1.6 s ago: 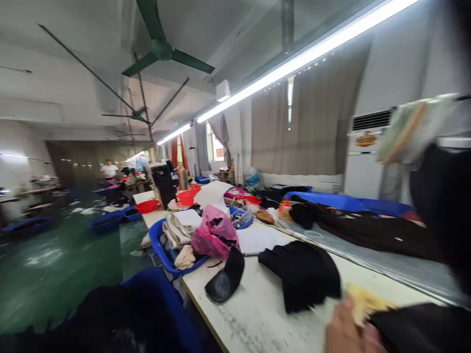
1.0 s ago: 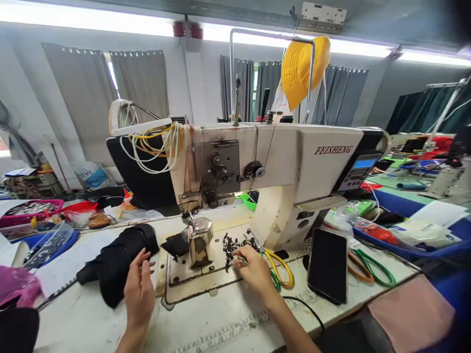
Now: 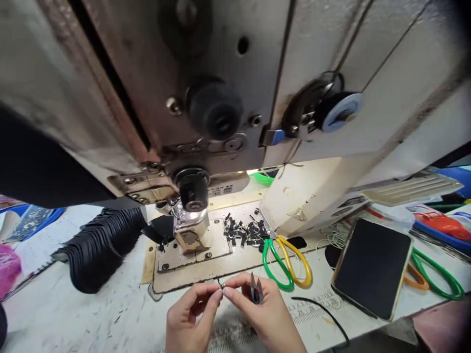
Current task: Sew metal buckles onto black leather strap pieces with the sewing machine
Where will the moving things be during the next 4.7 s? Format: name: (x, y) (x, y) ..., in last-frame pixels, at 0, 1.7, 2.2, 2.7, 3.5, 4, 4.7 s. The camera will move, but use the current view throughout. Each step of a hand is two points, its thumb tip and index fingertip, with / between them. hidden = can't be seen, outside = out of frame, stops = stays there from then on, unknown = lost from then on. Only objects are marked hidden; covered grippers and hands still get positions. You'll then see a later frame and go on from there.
curved black leather piece: (2, 326) (2, 326) (17, 313) (119, 339) (169, 328) (172, 325) (165, 280)
blue-handled thread snips: (256, 290) hidden hidden (203, 299) (224, 292) (223, 288) (214, 256)
metal buckle with black tab: (221, 286) hidden hidden (173, 312) (196, 314) (195, 311) (187, 273)

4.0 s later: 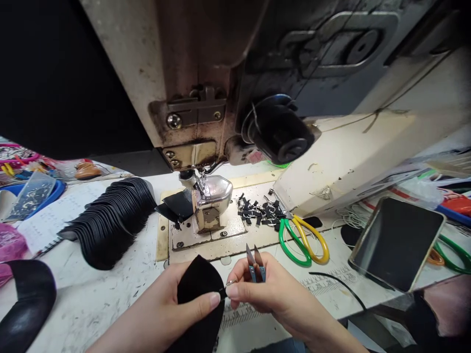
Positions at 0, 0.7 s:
curved black leather piece: (200, 302) (191, 259)
blue-handled thread snips: (256, 267) (250, 233)
metal buckle with black tab: (227, 289) (217, 251)
left hand: (222, 291)/(220, 290) (206, 254)/(202, 241)
right hand: (224, 291)/(232, 289) (211, 255)/(222, 247)

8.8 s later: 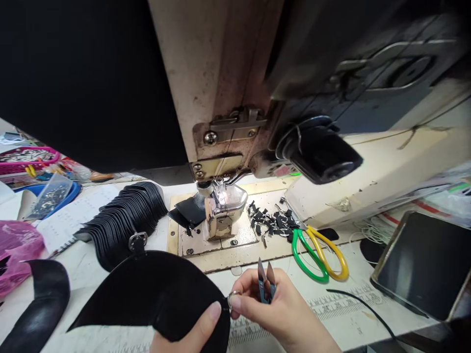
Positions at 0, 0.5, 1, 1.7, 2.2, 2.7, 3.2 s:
curved black leather piece: hidden hidden (166, 227) (203, 219) (204, 218) (204, 217) (201, 212)
blue-handled thread snips: (266, 283) (266, 284) (269, 233) hidden hidden hidden (264, 200)
metal buckle with black tab: (232, 302) (231, 302) (226, 238) (220, 197) stops
right hand: (228, 298)/(236, 295) (225, 301)/(234, 293) (223, 236)/(226, 237) (237, 203)/(227, 213) (242, 204)/(221, 197) (238, 204)/(228, 202) (234, 193)/(231, 204)

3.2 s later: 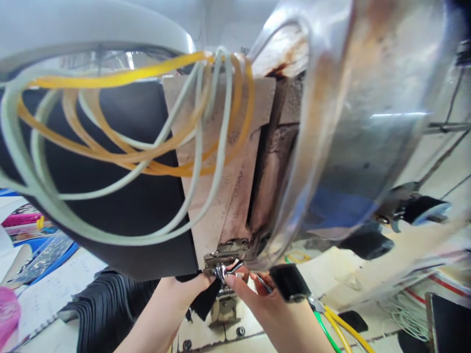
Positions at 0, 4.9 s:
curved black leather piece: (204, 297) (192, 271)
blue-handled thread snips: (263, 282) outside
left hand: (219, 265)/(216, 246) outside
right hand: (235, 272)/(232, 285) outside

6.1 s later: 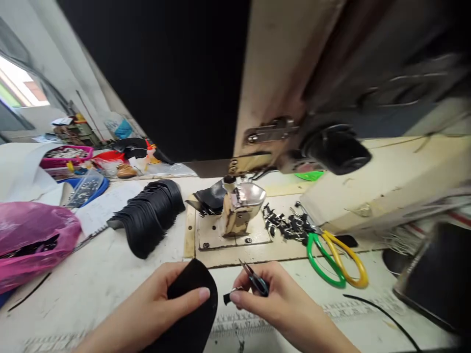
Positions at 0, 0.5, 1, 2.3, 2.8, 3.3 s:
curved black leather piece: (190, 312) (226, 304) (225, 301) (217, 228) (219, 222) (221, 218)
blue-handled thread snips: (255, 279) (282, 276) (278, 270) (278, 200) hidden hidden
metal buckle with black tab: (231, 295) (259, 294) (257, 290) (246, 206) (248, 188) (242, 196)
left hand: (214, 289)/(204, 297) (255, 295)/(246, 301) (252, 289)/(240, 293) (239, 210)/(228, 209) unknown
right hand: (230, 292)/(234, 297) (256, 299)/(263, 296) (255, 293)/(261, 291) (251, 201)/(249, 200) (251, 184)/(241, 185) (249, 195)/(250, 185)

